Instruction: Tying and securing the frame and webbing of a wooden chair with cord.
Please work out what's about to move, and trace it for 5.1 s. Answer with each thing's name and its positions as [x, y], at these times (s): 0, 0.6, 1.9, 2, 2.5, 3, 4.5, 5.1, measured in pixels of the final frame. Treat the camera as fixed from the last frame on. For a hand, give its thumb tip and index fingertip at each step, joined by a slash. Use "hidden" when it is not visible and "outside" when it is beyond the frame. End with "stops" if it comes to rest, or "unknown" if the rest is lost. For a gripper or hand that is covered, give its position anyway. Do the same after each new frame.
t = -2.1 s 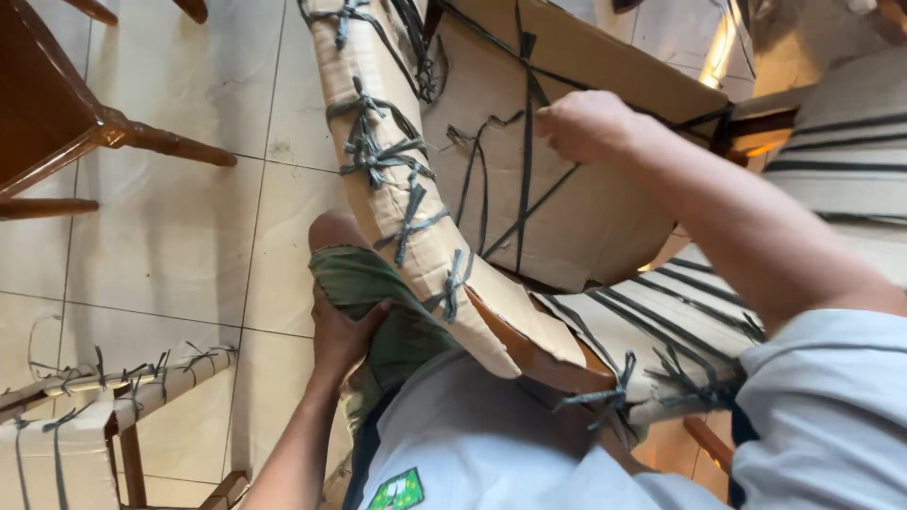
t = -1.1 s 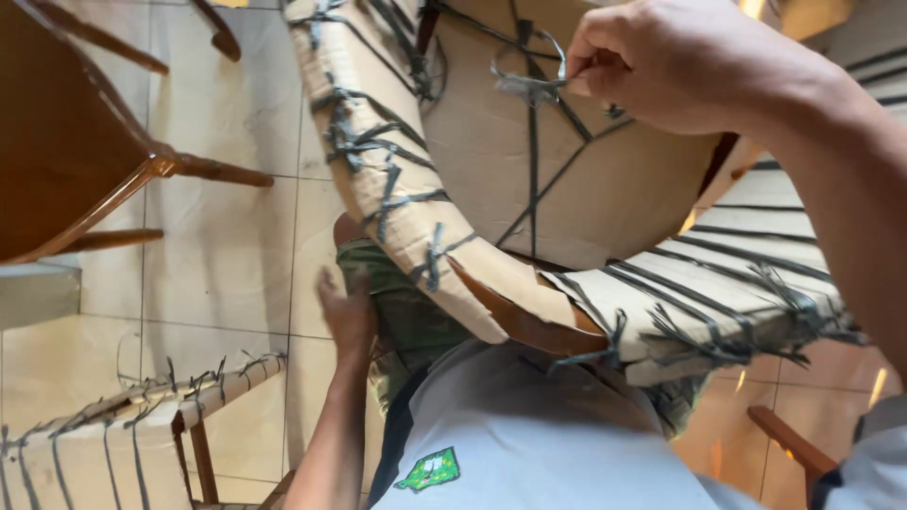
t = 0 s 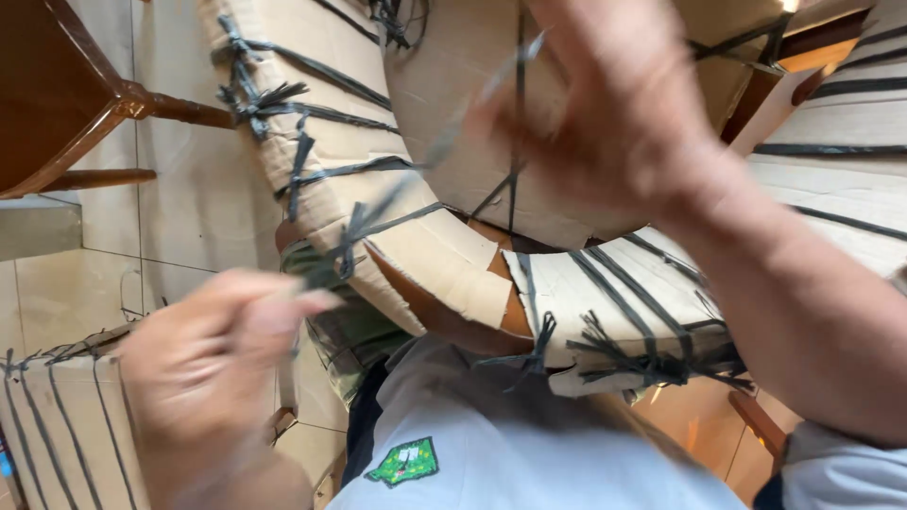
dark plastic cord piece: [422, 167] [407, 178] [376, 220] [379, 229] [340, 273] [332, 275] [341, 230] [332, 231]
left hand: [283, 304]/[308, 302] [260, 244]/[284, 253] [321, 344]/[333, 355] [299, 326]/[321, 341] [352, 299]/[350, 265] [360, 282]/[354, 247] [319, 256]/[336, 254] [319, 245]/[336, 250]

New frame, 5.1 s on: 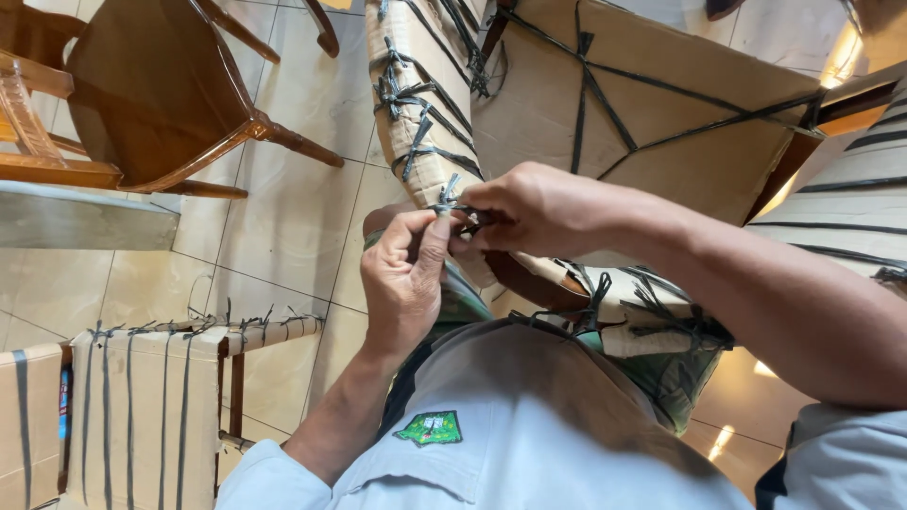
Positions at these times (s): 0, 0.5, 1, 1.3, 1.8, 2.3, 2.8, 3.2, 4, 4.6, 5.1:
dark plastic cord piece: [456, 213] [445, 213] [463, 196] [451, 198] [443, 192] [456, 204] [463, 188] [458, 204] [426, 210] [449, 216] [460, 209]
left hand: [448, 220]/[457, 228] [402, 202]/[415, 211] [434, 204]/[437, 205] [426, 198]/[429, 206] [432, 195]/[438, 189] [456, 222]/[462, 220] [451, 212]/[453, 193] [460, 213]/[462, 194] [431, 208]/[447, 235] [445, 202]/[462, 211] [448, 205]/[454, 209]
right hand: [474, 248]/[485, 232] [489, 207]/[507, 210] [472, 192]/[495, 200] [460, 180]/[477, 189] [445, 224]/[442, 239] [466, 184]/[466, 202] [482, 183]/[488, 181] [461, 218]/[470, 219] [467, 232]/[428, 201] [478, 214]/[487, 212] [463, 219]/[448, 194]

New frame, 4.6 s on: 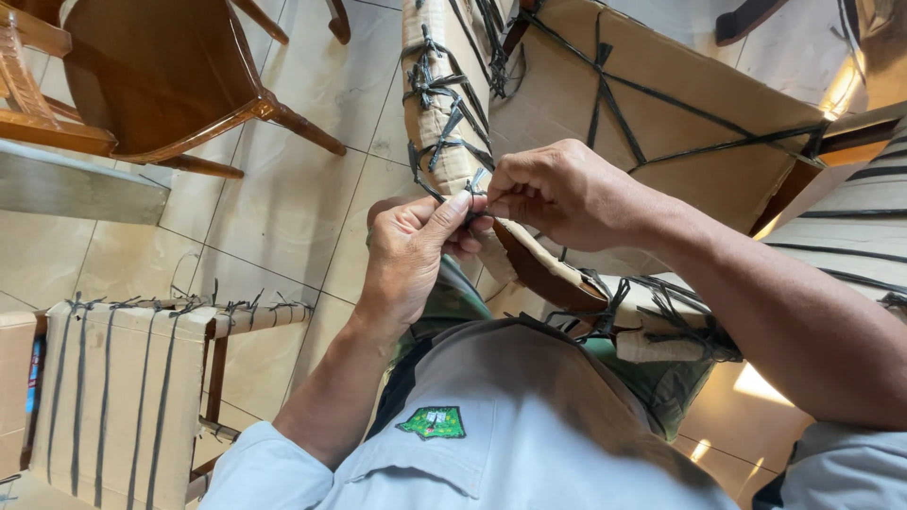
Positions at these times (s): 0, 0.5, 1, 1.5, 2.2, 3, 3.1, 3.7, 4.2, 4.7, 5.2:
dark plastic cord piece: [468, 210] [480, 203] [480, 209] [478, 219] [474, 213] [475, 213] [475, 213] [479, 224] [482, 223] [489, 217] [482, 209]
left hand: [465, 195]/[480, 206] [467, 198]/[471, 204] [471, 202]/[474, 210] [484, 219]/[475, 210] [474, 219]/[479, 214] [477, 214]/[466, 204] [476, 214]/[465, 205] [459, 244]/[451, 233] [454, 235]/[454, 264] [495, 238]/[499, 217] [495, 224]/[495, 221]
right hand: [497, 210]/[506, 209] [483, 212]/[471, 187] [484, 189]/[498, 191] [503, 215]/[513, 222] [475, 218]/[464, 204] [478, 196]/[487, 193] [479, 200]/[486, 195] [503, 206]/[503, 203] [519, 206]/[517, 206] [501, 221]/[509, 217] [498, 214]/[493, 202]

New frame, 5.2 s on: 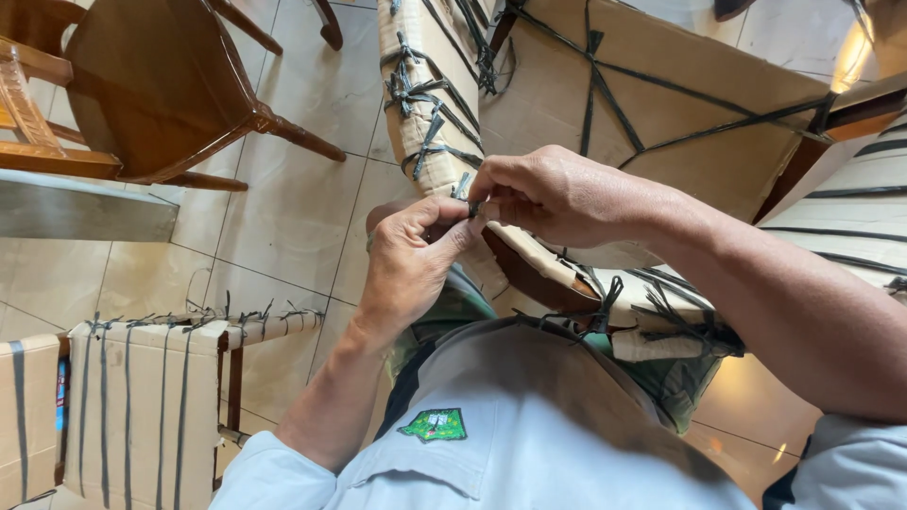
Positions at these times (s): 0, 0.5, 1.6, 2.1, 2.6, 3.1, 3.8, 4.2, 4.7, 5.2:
dark plastic cord piece: [473, 210] [475, 226] [480, 224] [475, 216] [473, 222] [481, 214] [468, 225] stops
left hand: [487, 224]/[486, 221] [471, 218]/[457, 220] [477, 225]/[479, 221] [469, 225]/[462, 221] [465, 236]/[458, 231] [489, 233]/[484, 206] [471, 249]/[479, 235] [469, 254]/[472, 237] [465, 251]/[472, 243] [483, 268]/[448, 243]
right hand: [490, 213]/[485, 202] [495, 239]/[500, 243] [487, 215]/[472, 211] [494, 211]/[493, 203] [503, 211]/[501, 201] [504, 213]/[500, 203] [504, 222]/[494, 207] stops

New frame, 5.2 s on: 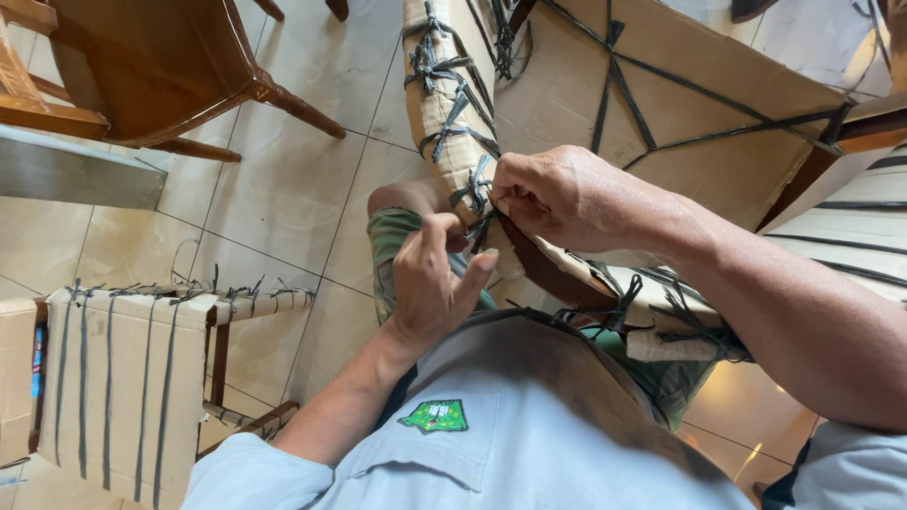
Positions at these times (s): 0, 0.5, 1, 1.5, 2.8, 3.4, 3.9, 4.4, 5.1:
dark plastic cord piece: [485, 222] [482, 216] [482, 218] [477, 203] stops
dark plastic cord piece: hidden hidden hidden hidden [504, 48] outside outside outside outside
left hand: [497, 261]/[459, 232] [487, 223]/[471, 250] [485, 236]/[474, 256] [441, 241]/[376, 208] [438, 213]/[382, 191] [441, 209]/[386, 194] [421, 210]/[375, 196] [339, 151]/[310, 133] outside/[461, 7]
right hand: [520, 212]/[512, 198] [517, 211]/[511, 201] [517, 212]/[516, 198] [572, 141]/[571, 147] [496, 73]/[504, 35] outside outside outside outside

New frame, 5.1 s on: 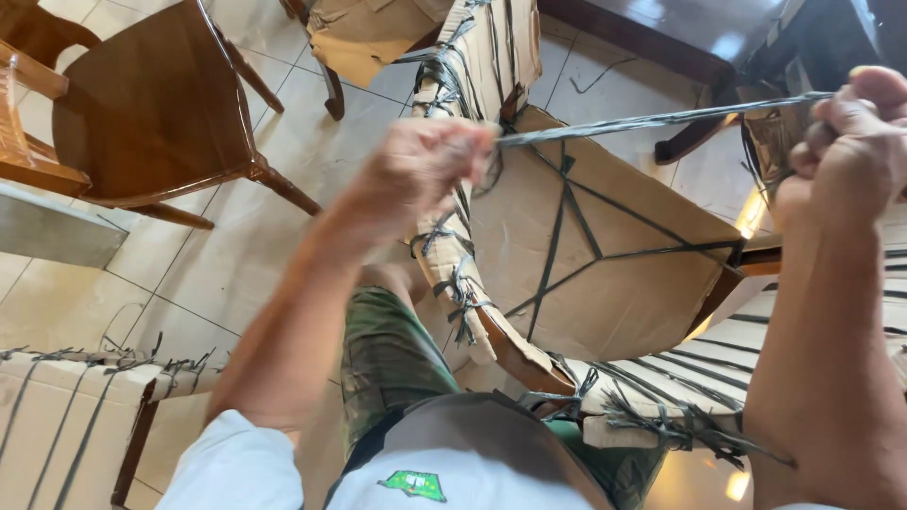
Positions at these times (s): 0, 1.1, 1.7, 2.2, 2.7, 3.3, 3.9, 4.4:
dark plastic cord piece: [659, 118] [586, 151] [549, 179] [511, 221] [571, 260] [545, 296] [490, 155] [458, 94]
left hand: [478, 136]/[479, 167] [268, 170]/[261, 183] [348, 186]/[356, 193] [471, 217]/[460, 236] [424, 238]/[432, 249] [455, 224]/[457, 227] [398, 91]/[401, 100] [450, 98]/[456, 107]

